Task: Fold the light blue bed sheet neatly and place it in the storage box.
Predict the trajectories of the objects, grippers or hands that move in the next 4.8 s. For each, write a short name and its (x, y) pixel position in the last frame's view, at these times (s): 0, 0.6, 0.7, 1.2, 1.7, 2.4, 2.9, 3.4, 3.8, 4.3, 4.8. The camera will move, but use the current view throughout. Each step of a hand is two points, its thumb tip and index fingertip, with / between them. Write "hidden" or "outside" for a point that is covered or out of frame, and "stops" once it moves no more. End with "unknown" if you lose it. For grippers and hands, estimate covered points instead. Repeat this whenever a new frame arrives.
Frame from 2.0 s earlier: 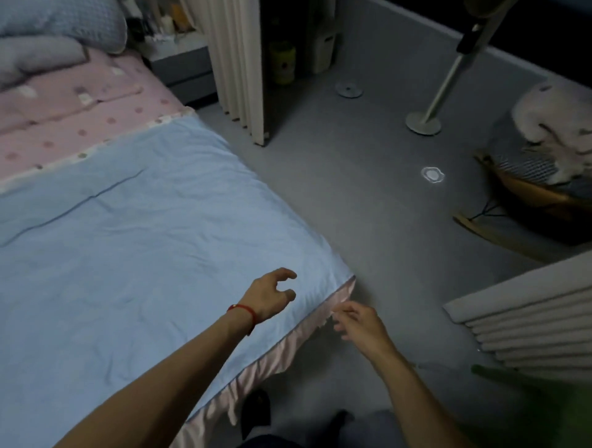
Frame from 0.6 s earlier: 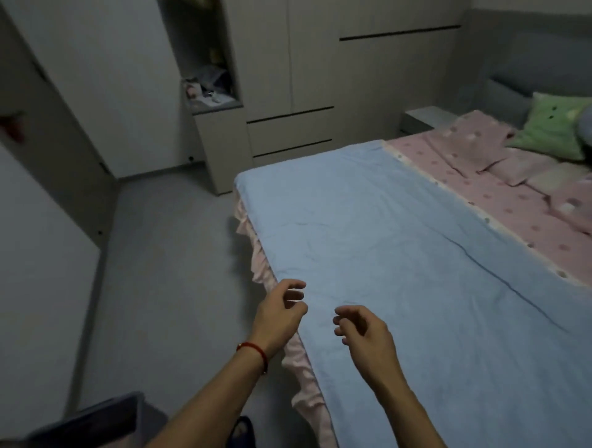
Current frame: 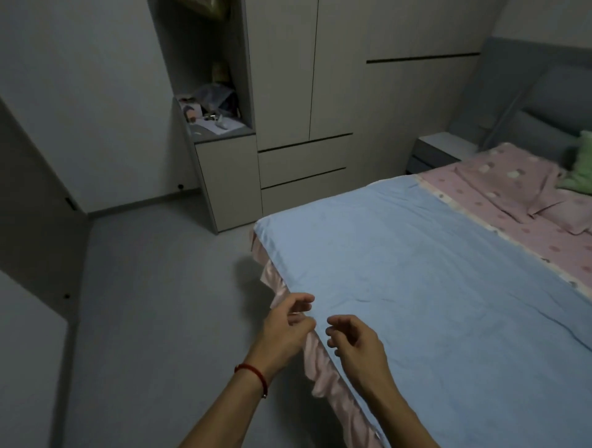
light blue bed sheet: (444, 291) (444, 291) (444, 291) (444, 291) (444, 291) (444, 291) (408, 210) (431, 166) (392, 143) (356, 165) (351, 222)
left hand: (312, 319)/(316, 301) (229, 169)/(233, 164) (228, 164)/(232, 157) (255, 118)/(262, 118) (314, 114)/(318, 115) (383, 143)/(384, 146) (412, 179)/(417, 183) (406, 158)/(410, 162) (375, 148)/(373, 150) (318, 166)/(317, 171) (275, 203)/(279, 212)
right hand: (331, 329)/(327, 323) (254, 177)/(250, 174) (249, 170)/(245, 168) (265, 139)/(265, 138) (317, 122)/(317, 120) (380, 151)/(381, 151) (389, 167)/(391, 167) (375, 150)/(378, 150) (342, 151)/(344, 152) (287, 155)/(290, 155) (253, 185)/(258, 185)

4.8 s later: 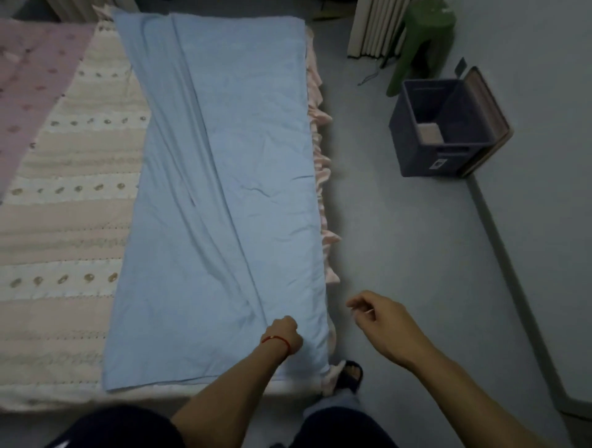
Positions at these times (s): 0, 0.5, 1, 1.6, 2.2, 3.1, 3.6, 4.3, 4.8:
light blue bed sheet: (227, 185) (192, 190) (192, 190) (192, 190) (192, 190) (192, 190) (223, 104) (217, 77) (224, 54)
left hand: (295, 337)/(293, 327) (425, 116)/(424, 107) outside outside outside outside outside outside outside
right hand: (356, 311)/(347, 307) (438, 122)/(431, 117) outside outside outside outside outside outside outside

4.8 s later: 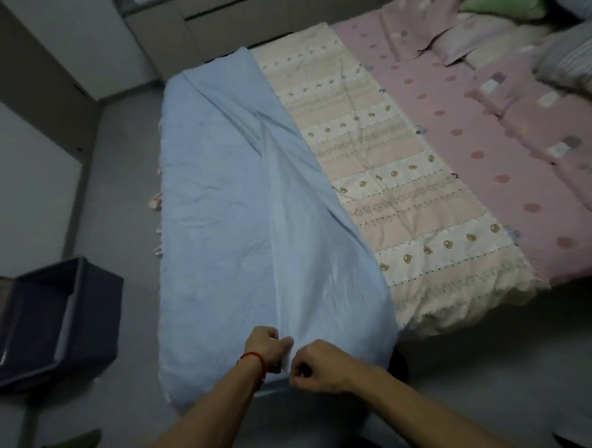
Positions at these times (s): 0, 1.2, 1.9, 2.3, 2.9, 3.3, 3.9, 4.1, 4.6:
light blue bed sheet: (254, 212) (198, 308) (198, 297) (208, 290) (259, 198) stops
left hand: (290, 343)/(278, 345) (183, 426)/(182, 426) (177, 414)/(172, 412) (178, 419)/(178, 416) (86, 385)/(85, 374) outside (66, 254)/(70, 253) (104, 222)/(113, 221) (165, 196)/(175, 202)
right hand: (293, 375)/(298, 380) (181, 361)/(184, 353) (149, 361)/(155, 354) (163, 359)/(166, 353) (120, 374)/(119, 365) (27, 331)/(32, 322) (130, 258)/(130, 260) (150, 239)/(146, 240) (149, 233)/(159, 237)

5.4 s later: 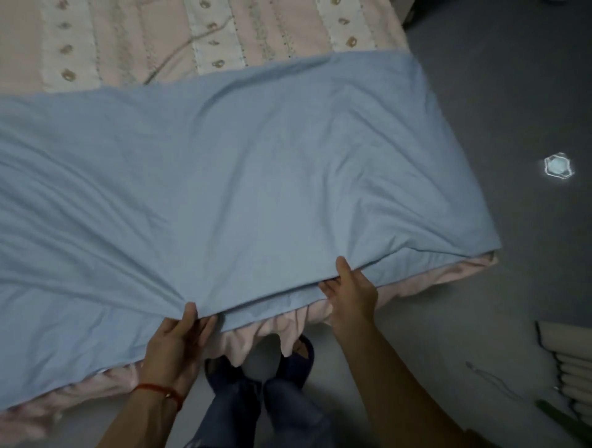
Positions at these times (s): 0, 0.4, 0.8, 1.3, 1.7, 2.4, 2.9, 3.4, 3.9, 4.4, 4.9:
light blue bed sheet: (217, 203) (220, 201) (209, 203) (164, 211) (137, 224) (91, 228) (80, 228) (60, 248) (34, 262) (31, 263) outside
left hand: (195, 305)/(199, 304) (197, 328)/(199, 331) (203, 328)/(202, 329) (52, 337)/(17, 323) (21, 346)/(10, 295) outside/(8, 296) outside outside outside outside outside
right hand: (336, 259)/(333, 261) (395, 259)/(390, 260) (382, 280)/(405, 279) (175, 295)/(161, 261) (185, 293)/(182, 267) (175, 291)/(187, 268) outside outside outside outside outside

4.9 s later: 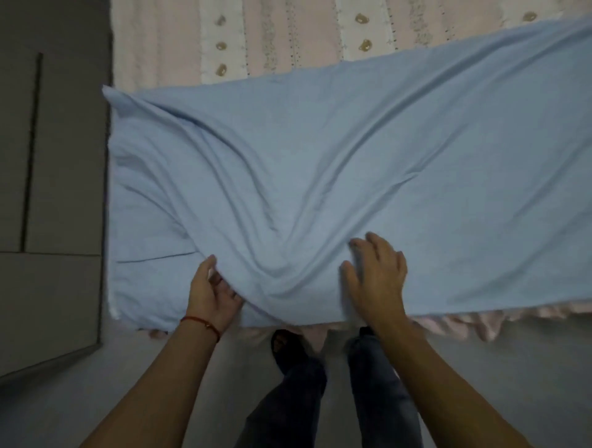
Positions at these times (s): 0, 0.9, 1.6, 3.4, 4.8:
light blue bed sheet: (352, 189) (254, 191) (255, 199) (269, 197) (219, 190)
left hand: (223, 257)/(235, 259) (104, 319)/(119, 311) (125, 316)/(109, 328) (185, 182)/(170, 137) (105, 94)/(94, 89)
right hand: (349, 263)/(356, 245) (264, 272)/(274, 235) (240, 329)/(224, 304) (220, 215)/(226, 184) (125, 319)/(136, 324)

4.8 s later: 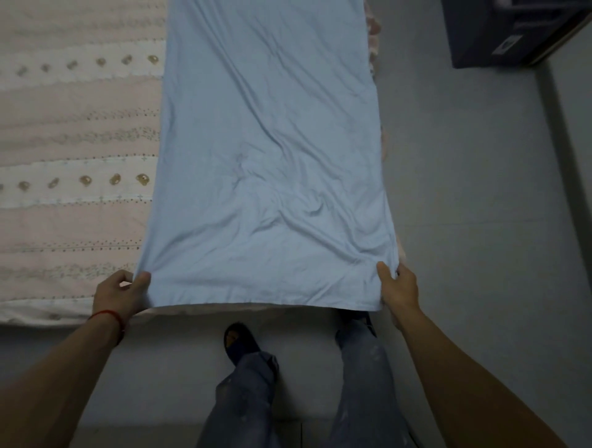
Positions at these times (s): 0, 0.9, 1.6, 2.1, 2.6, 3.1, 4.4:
light blue bed sheet: (273, 148) (186, 17) (156, 14) outside (257, 39) (266, 71) (256, 60)
left hand: (147, 279)/(139, 293) (48, 293)/(55, 315) (39, 289)/(31, 270) (43, 235)/(54, 226) (127, 101)/(141, 100) (154, 104)/(152, 114) (159, 186)/(164, 163)
right hand: (379, 263)/(382, 264) (405, 280)/(419, 288) (408, 273)/(430, 281) (402, 209)/(400, 216) (362, 104)/(361, 110) (347, 81)/(349, 95) (353, 180)/(355, 165)

